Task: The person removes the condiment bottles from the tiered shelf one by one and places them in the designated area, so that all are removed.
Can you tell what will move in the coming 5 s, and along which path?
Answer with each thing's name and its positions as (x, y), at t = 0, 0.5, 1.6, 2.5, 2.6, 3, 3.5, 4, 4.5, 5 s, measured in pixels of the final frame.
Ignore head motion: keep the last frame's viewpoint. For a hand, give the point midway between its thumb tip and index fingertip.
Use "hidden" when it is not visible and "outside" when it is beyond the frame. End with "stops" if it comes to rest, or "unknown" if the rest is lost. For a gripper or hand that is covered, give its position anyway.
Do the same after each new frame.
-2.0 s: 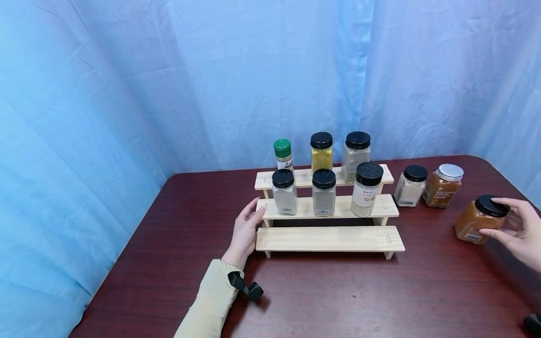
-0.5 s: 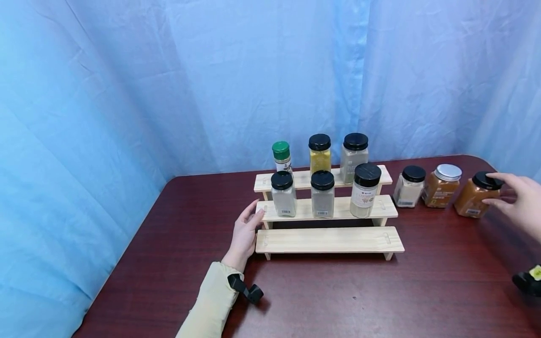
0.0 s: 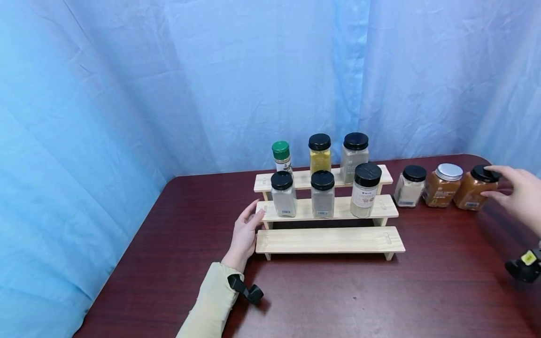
right hand: (489, 179) (489, 178) (482, 175) (430, 194) (427, 195) (417, 197) (404, 193) (390, 183) (378, 178) (371, 182)

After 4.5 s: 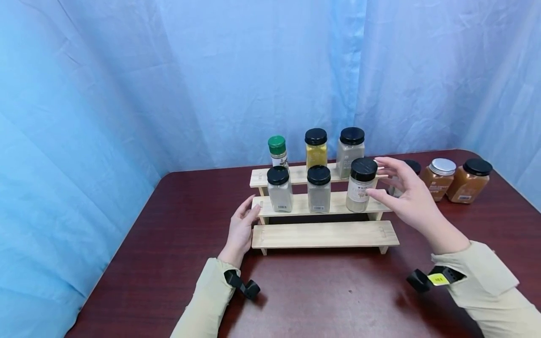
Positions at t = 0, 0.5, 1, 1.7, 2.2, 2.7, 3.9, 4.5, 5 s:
round spice shaker with white label and black lid: (360, 186) (360, 186) (360, 186) (360, 186) (361, 186) (361, 187) (382, 194) (406, 197) (422, 202)
right hand: (374, 174) (366, 177) (367, 179) (366, 179) (366, 179) (367, 179) (390, 187) (416, 191) (430, 195)

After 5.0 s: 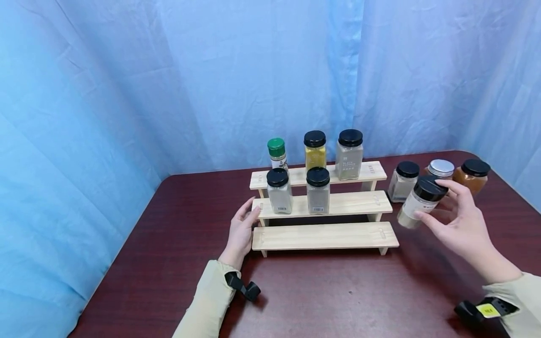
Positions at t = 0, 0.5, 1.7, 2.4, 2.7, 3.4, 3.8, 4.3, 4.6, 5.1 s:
right hand: (429, 196) (427, 200) (424, 196) (420, 194) (419, 193) (421, 194) (429, 184) (428, 184) (417, 190) (391, 199)

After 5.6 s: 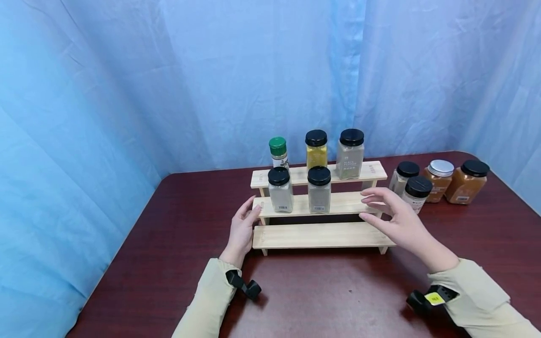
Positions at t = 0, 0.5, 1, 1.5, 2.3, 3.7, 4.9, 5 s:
square black-lidded jar of gray powder: (319, 191) (319, 191) (319, 191) (319, 191) (319, 191) (319, 193) (351, 211) (354, 212)
right hand: (364, 202) (349, 198) (335, 191) (324, 187) (321, 188) (324, 192) (353, 209) (357, 211)

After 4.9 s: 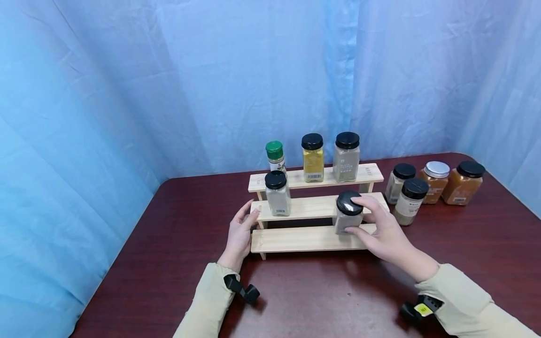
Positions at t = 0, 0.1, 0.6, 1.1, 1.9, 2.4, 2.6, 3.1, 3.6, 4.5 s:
square black-lidded jar of gray powder: (348, 213) (352, 214) (370, 219) (397, 221) (440, 221) (446, 216) (447, 212) (443, 209) (440, 207) (443, 203)
right hand: (350, 212) (354, 213) (373, 217) (403, 219) (445, 220) (451, 210) (452, 207) (447, 202) (448, 202) (453, 200)

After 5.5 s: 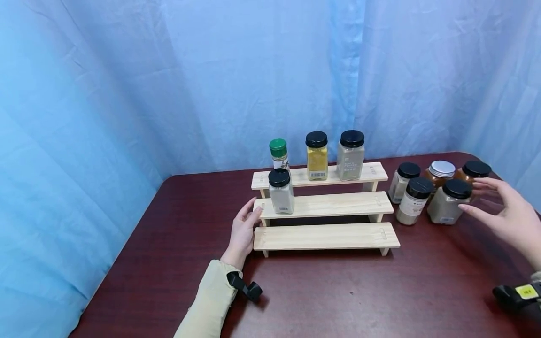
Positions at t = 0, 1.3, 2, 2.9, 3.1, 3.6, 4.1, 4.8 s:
right hand: (466, 191) (397, 205) (349, 205) (301, 189) (294, 189) (285, 186) stops

